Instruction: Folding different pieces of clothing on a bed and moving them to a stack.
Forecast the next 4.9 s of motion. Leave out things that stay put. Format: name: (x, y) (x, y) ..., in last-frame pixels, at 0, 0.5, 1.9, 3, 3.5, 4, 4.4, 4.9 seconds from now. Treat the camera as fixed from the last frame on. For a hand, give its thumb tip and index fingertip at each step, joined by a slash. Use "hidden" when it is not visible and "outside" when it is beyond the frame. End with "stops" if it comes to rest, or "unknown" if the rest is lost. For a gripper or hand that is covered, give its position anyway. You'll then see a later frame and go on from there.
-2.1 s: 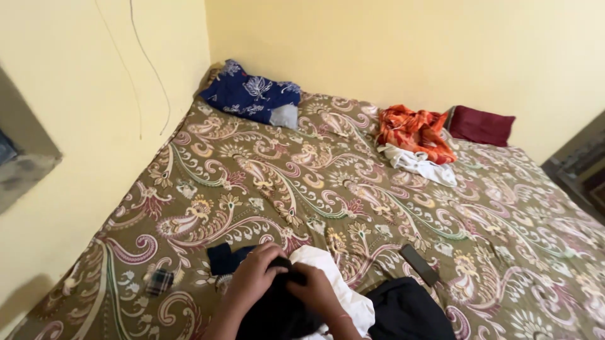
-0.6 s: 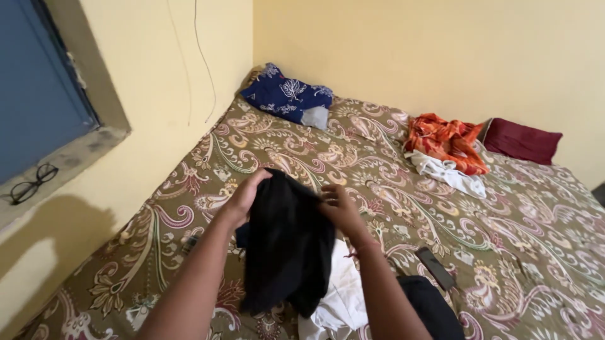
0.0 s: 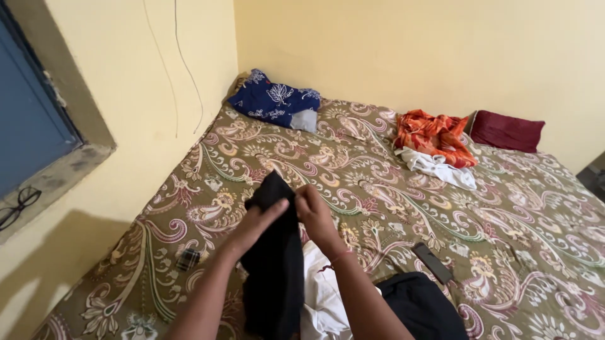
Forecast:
black t-shirt: (274, 260) (285, 253) (267, 242) (244, 235) (257, 218) (256, 238) (292, 253) (304, 254)
left hand: (284, 206)/(283, 220) (242, 250)/(235, 234) (218, 181)/(218, 175) (257, 141)/(270, 139) (192, 145)/(199, 134) (192, 177)/(195, 171) (270, 226)/(252, 202) (293, 239)/(290, 234)
right hand: (296, 199)/(295, 200) (367, 180)/(360, 180) (318, 241)/(329, 227) (279, 232)/(284, 228) (318, 223)/(315, 220) (335, 194)/(327, 195) (329, 201)/(321, 199) (341, 204)/(331, 202)

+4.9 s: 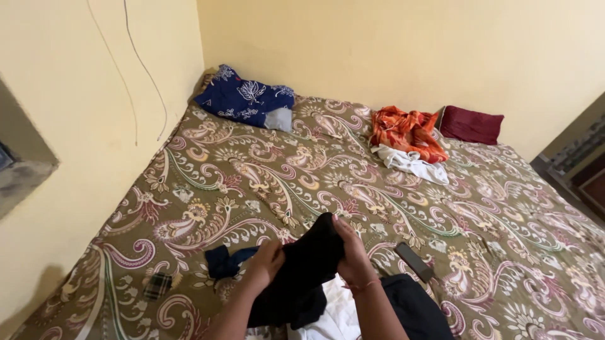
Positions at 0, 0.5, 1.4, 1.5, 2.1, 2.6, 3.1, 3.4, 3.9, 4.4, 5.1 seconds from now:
black t-shirt: (298, 274) (296, 283) (293, 273) (294, 274) (303, 241) (284, 250) (276, 234) (281, 235) (273, 276) (283, 250) (290, 243)
left hand: (284, 257)/(280, 251) (278, 240)/(279, 239) (297, 241)/(292, 233) (301, 254)/(298, 247) (265, 245)/(250, 203) (178, 207)/(177, 195) (225, 233)/(229, 213) (272, 278)/(259, 247) (264, 245)/(262, 228) (263, 270)/(256, 250) (267, 268)/(263, 244)
right hand: (335, 219)/(325, 217) (325, 232)/(319, 227) (302, 245)/(297, 245) (295, 234)/(293, 230) (334, 184)/(313, 181) (338, 222)/(329, 220) (329, 191)/(297, 190) (320, 187)/(297, 183) (295, 247)/(312, 238) (299, 212)/(293, 197) (320, 180)/(319, 174)

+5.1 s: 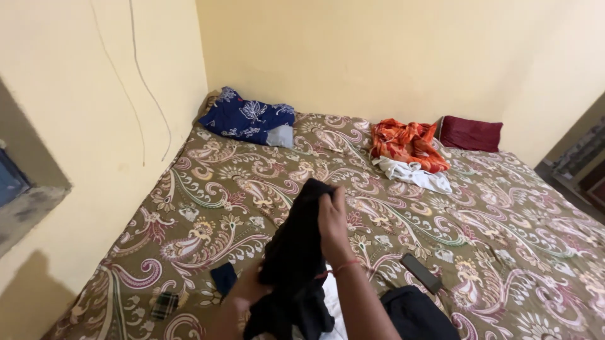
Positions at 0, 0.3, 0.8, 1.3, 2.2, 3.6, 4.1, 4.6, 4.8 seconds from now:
black t-shirt: (295, 260) (277, 266) (268, 252) (266, 247) (248, 221) (263, 278) (253, 281) (238, 268) (238, 272)
left hand: (273, 286)/(268, 261) (205, 245)/(201, 241) (204, 189)/(201, 185) (182, 178)/(191, 184) (253, 172)/(266, 141) (246, 310)/(246, 290) (228, 279)/(223, 265) (242, 296)/(240, 279) (247, 310)/(242, 296)
right hand: (323, 196)/(321, 190) (346, 215)/(347, 202) (345, 224)/(342, 207) (361, 190)/(360, 193) (276, 167)/(281, 124) (303, 302)/(300, 298) (285, 270)/(284, 257) (261, 311)/(257, 286) (253, 314)/(243, 284)

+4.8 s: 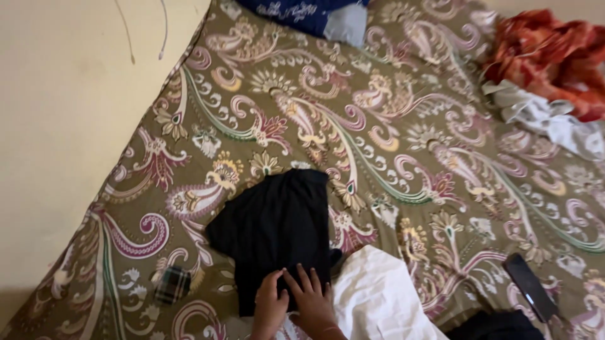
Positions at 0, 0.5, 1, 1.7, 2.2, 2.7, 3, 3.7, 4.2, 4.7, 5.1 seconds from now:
black t-shirt: (276, 234) (281, 246) (368, 312) (397, 305) stops
navy blue sock: (269, 269) (269, 269) (269, 269) (269, 269) (269, 269) (269, 269) (269, 269) (269, 269) (269, 269) (273, 270) (292, 333)
left hand: (285, 289)/(280, 271) (234, 261)/(245, 269) (363, 297)/(356, 278) (407, 321)/(404, 288) (411, 307)/(412, 283) (407, 305)/(409, 282) (408, 308)/(409, 284) (407, 315)/(407, 290) (310, 295)/(310, 263) (273, 312)/(272, 297) outside
right hand: (294, 311)/(284, 268) (320, 292)/(302, 280) outside outside/(427, 328) (412, 331)/(415, 304) (410, 327)/(412, 300) (411, 330)/(412, 302) (409, 336)/(410, 308) (380, 337)/(377, 308) (287, 307)/(283, 290) outside

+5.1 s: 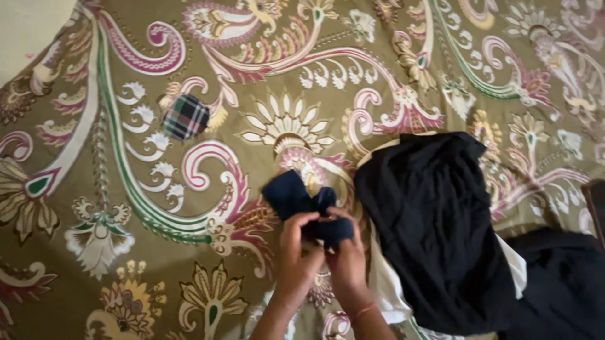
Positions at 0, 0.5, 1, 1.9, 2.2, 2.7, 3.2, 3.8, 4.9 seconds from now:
black t-shirt: (435, 227) (435, 227) (435, 227) (435, 227) (435, 227) (435, 227) (440, 225) (443, 223) (374, 217)
navy blue sock: (310, 210) (396, 251) (442, 206) (394, 207) (394, 207) (394, 207) (394, 207) (415, 203) (354, 215)
folded white garment: (388, 288) (388, 288) (388, 288) (388, 288) (388, 288) (388, 288) (559, 285) (562, 254) (424, 169)
left hand: (319, 248)/(314, 216) (407, 193)/(413, 187) (522, 211)/(522, 177) (467, 220)/(479, 196) (470, 222)/(483, 198) (466, 233)/(484, 212) (482, 268)/(479, 239) (482, 260)/(464, 237) (328, 170)/(321, 177)
right hand: (331, 237)/(326, 217) (460, 273)/(443, 242) (514, 295)/(542, 272) (478, 234)/(481, 215) (479, 239)/(482, 217) (485, 294)/(515, 282) (501, 302)/(508, 296) (490, 287)/(501, 280) (420, 234)/(418, 224)

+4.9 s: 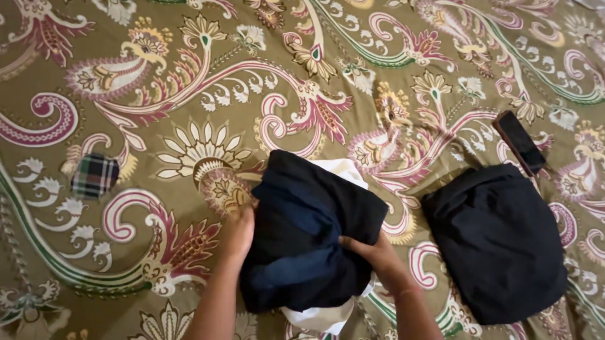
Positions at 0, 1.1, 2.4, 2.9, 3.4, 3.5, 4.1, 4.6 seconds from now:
black t-shirt: (312, 231) (304, 208) (267, 246) (212, 312) outside outside hidden hidden
navy blue sock: (301, 231) (275, 175) (265, 276) outside outside outside hidden hidden
folded white garment: (336, 175) (335, 165) (275, 179) (198, 220) outside outside hidden hidden
left hand: (248, 204)/(250, 211) (304, 199)/(307, 174) (229, 261)/(240, 257) outside unknown
right hand: (344, 241)/(348, 227) (308, 207)/(316, 184) (304, 253)/(303, 251) (297, 307)/(291, 281) outside/(197, 339) outside unknown

